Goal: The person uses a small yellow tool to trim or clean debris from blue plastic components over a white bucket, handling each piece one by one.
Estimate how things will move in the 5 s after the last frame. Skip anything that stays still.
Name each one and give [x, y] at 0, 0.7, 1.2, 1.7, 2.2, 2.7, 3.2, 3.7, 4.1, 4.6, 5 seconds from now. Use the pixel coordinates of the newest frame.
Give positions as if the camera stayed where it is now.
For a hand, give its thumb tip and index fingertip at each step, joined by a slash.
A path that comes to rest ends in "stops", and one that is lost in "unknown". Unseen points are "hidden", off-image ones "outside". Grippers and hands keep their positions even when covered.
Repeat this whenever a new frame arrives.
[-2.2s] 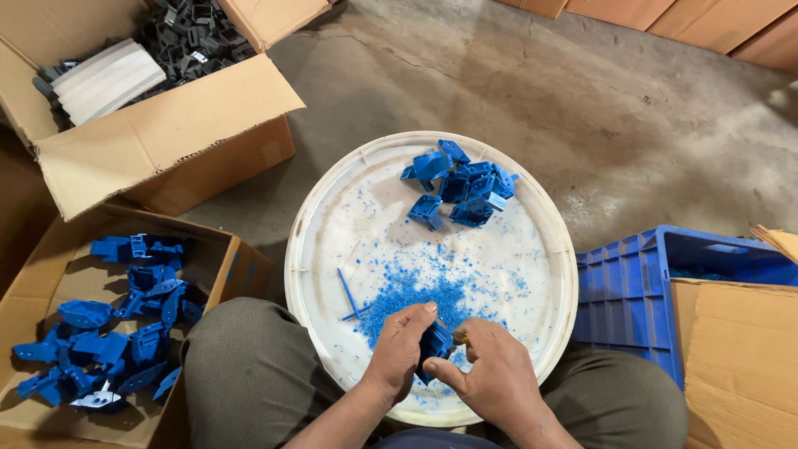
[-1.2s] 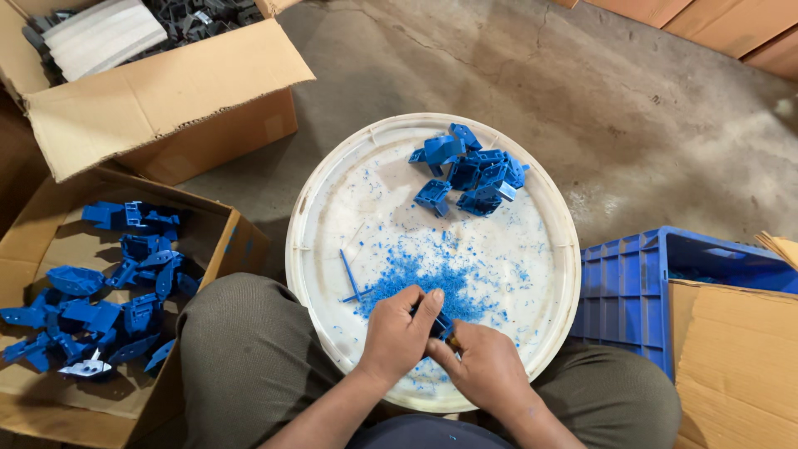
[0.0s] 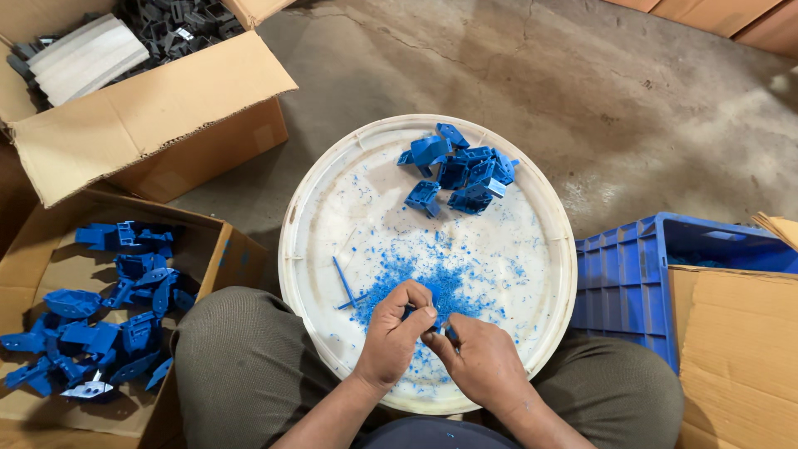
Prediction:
blue plastic housing: [433, 327] [413, 329] [416, 329] [419, 328] [420, 328] [417, 324] [428, 330] stops
small yellow knife: hidden [440, 332] [448, 341] [449, 341] [462, 344] [450, 315] [458, 326] [453, 331] [453, 330] [449, 337] [448, 349]
left hand: [430, 314]/[424, 318] [408, 278]/[407, 306] [418, 282]/[405, 311] [422, 283]/[405, 314] [421, 283]/[406, 312] [419, 280]/[418, 297] [431, 288]/[425, 312] [436, 294]/[429, 318] stops
right hand: [423, 337]/[458, 346] [450, 329]/[436, 338] [431, 343]/[429, 333] [431, 343]/[431, 336] [429, 345]/[432, 333] [453, 323]/[448, 307] [421, 358]/[447, 318] [417, 370]/[448, 332] [415, 372]/[453, 336] [415, 380]/[450, 339] [414, 368]/[448, 350]

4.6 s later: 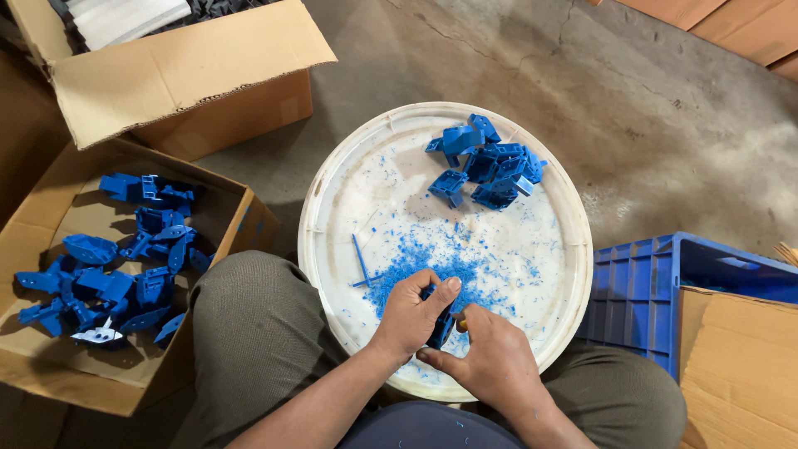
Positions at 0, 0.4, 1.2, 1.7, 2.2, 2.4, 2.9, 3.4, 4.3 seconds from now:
blue plastic housing: [440, 324] [440, 319] [439, 314] [435, 307] [437, 301] [438, 299] [432, 298] [438, 308] [434, 299]
small yellow knife: [461, 324] [459, 336] [467, 338] [460, 336] [461, 323] [461, 323] [475, 294] [472, 293] [460, 314]
left hand: [457, 283]/[441, 306] [453, 280]/[440, 303] [448, 272]/[440, 298] [427, 263]/[427, 288] [416, 261]/[431, 283] [418, 260]/[433, 282] [417, 249]/[427, 277] [442, 262]/[438, 284] [433, 254]/[430, 279]
right hand: [424, 362]/[461, 326] [424, 350]/[459, 336] [426, 348]/[462, 340] [427, 338]/[462, 343] [435, 321]/[460, 335] [436, 319]/[463, 339] [475, 294]/[471, 295] [456, 288]/[463, 296] [431, 328]/[451, 308]

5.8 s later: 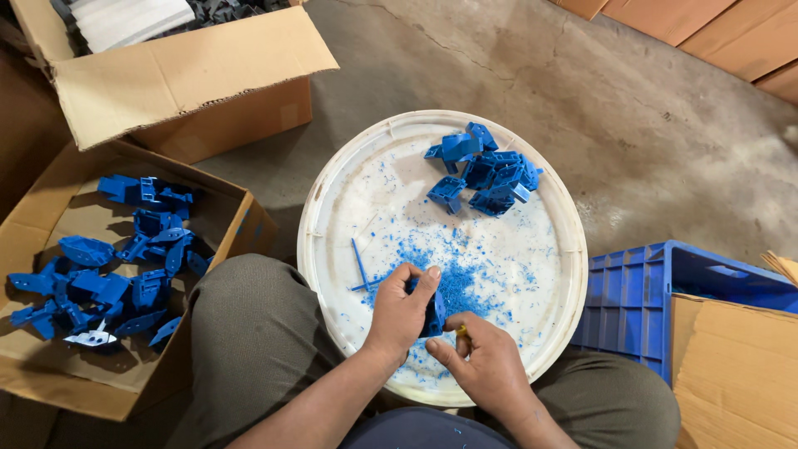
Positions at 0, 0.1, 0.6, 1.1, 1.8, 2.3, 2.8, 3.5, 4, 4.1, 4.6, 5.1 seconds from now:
blue plastic housing: [433, 312] [435, 310] [435, 313] [436, 313] [436, 313] [435, 314] [436, 315] [440, 312] [454, 312] [456, 313] [419, 331] [464, 251]
small yellow knife: [461, 332] [464, 330] [465, 324] [462, 324] [463, 324] [472, 328] [476, 336] [485, 322] [483, 346] [486, 349] [447, 335] [490, 264]
left hand: [437, 270]/[432, 290] [436, 273]/[430, 289] [433, 276]/[427, 290] [434, 277]/[427, 291] [434, 277]/[428, 291] [433, 277]/[427, 291] [436, 282]/[425, 292] [443, 276]/[434, 288] [459, 286]/[444, 285] [467, 294]/[453, 285] [411, 308]/[409, 308] [458, 223]/[466, 227]
right hand: [431, 347]/[447, 332] [435, 341]/[449, 329] [433, 340]/[454, 315] [431, 338]/[454, 319] [429, 338]/[455, 312] [455, 323]/[454, 303] [453, 336]/[451, 317] [467, 323]/[459, 317] [464, 330]/[467, 318] [479, 327]/[482, 316] [448, 332]/[442, 317] [499, 277]/[491, 266]

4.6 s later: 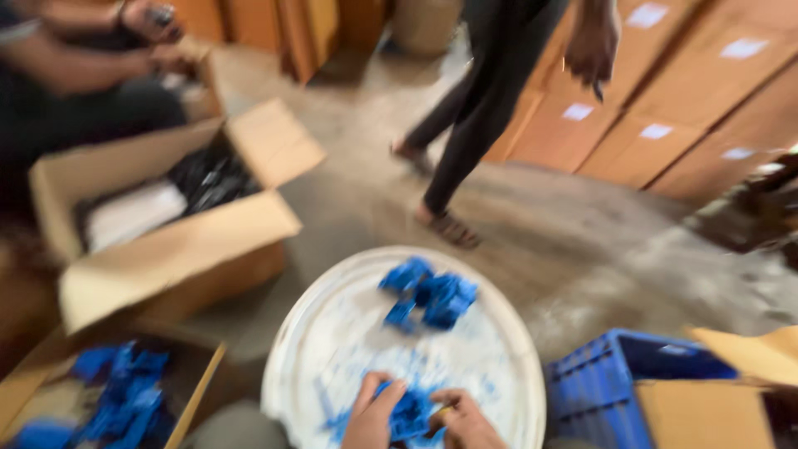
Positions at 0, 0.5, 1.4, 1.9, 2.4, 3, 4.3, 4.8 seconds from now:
blue plastic housing: [409, 413] [435, 327] [425, 328] [424, 322] [430, 323] [434, 333] [434, 338] [436, 342]
small yellow knife: [441, 410] [463, 337] [452, 343] [452, 352] [457, 330] [459, 322] [451, 352] [453, 345]
left hand: [397, 387]/[396, 387] [424, 299]/[434, 301] [420, 288]/[423, 305] [418, 286]/[422, 294] [420, 285]/[416, 287] [431, 293]/[427, 300] [434, 300]/[426, 305] [433, 303]/[425, 308]
right hand: [441, 408]/[435, 390] [473, 352]/[465, 340] [423, 358]/[450, 345] [423, 360]/[455, 367] [439, 336]/[441, 345] [422, 364]/[446, 326] [416, 365]/[457, 368] [418, 365]/[458, 363]

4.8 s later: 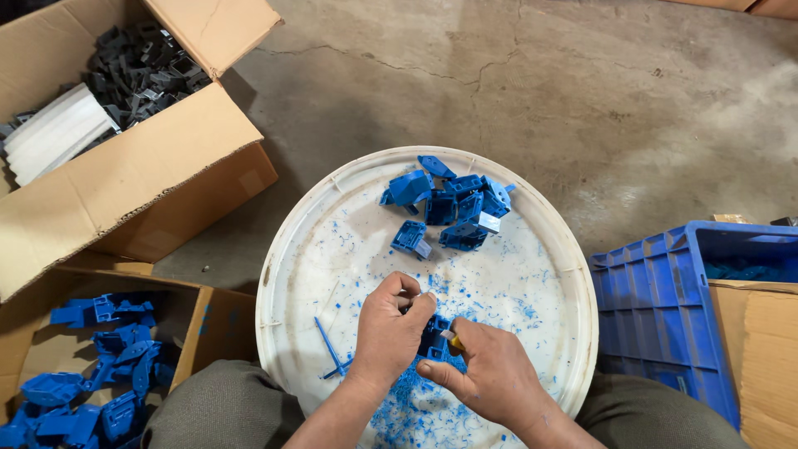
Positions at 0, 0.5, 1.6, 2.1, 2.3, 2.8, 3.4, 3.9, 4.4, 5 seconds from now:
blue plastic housing: [436, 340] [434, 339] [433, 327] [432, 329] [432, 330] [430, 322] [438, 324] [438, 327] [424, 317] [431, 306]
small yellow knife: [455, 343] [453, 353] [466, 316] [465, 319] [463, 321] [448, 349] [461, 323] stops
left hand: [430, 298]/[422, 304] [430, 297]/[422, 305] [421, 282]/[427, 301] [420, 286]/[427, 304] [424, 286]/[426, 310] [424, 285]/[421, 314] [423, 284]/[422, 318] [428, 286]/[421, 322] [427, 286]/[426, 303] [429, 311]/[429, 308]
right hand: [417, 371]/[462, 359] [416, 369]/[467, 369] [432, 341]/[458, 330] [430, 343]/[464, 335] [430, 342]/[466, 339] [425, 354]/[454, 367] [428, 346]/[463, 325] [430, 347]/[461, 336] [433, 341]/[459, 329] [428, 339]/[463, 338]

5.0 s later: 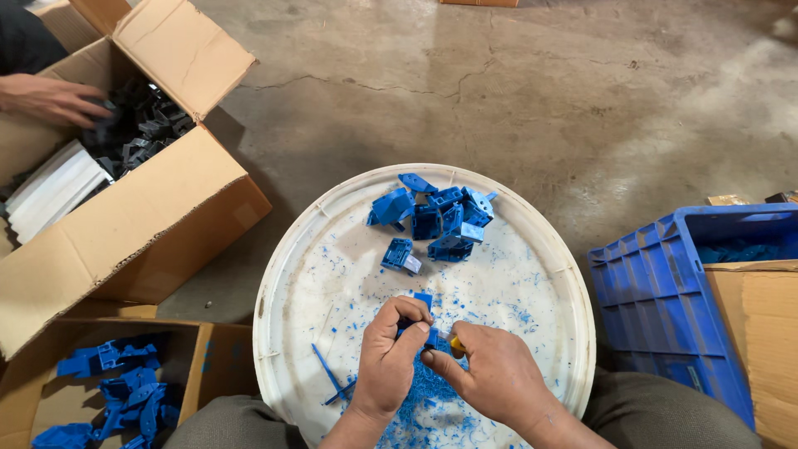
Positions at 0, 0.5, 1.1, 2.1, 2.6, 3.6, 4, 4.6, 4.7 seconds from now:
blue plastic housing: [423, 324] [422, 323] [424, 345] [430, 353] [431, 349] [428, 348] stops
small yellow knife: [456, 343] [457, 351] [452, 334] [453, 343] [452, 342] [452, 349] [449, 348] [447, 356] [446, 357]
left hand: [421, 330]/[420, 326] [424, 325]/[421, 322] [414, 302]/[422, 327] [423, 306]/[428, 332] [422, 304]/[424, 334] stops
right hand: [422, 358]/[459, 353] [426, 354]/[460, 361] [420, 371]/[448, 337] [417, 394]/[452, 344] [416, 392]/[452, 345] [415, 390]/[454, 353] [413, 391]/[453, 351] [411, 395]/[451, 358] [411, 395]/[454, 363]

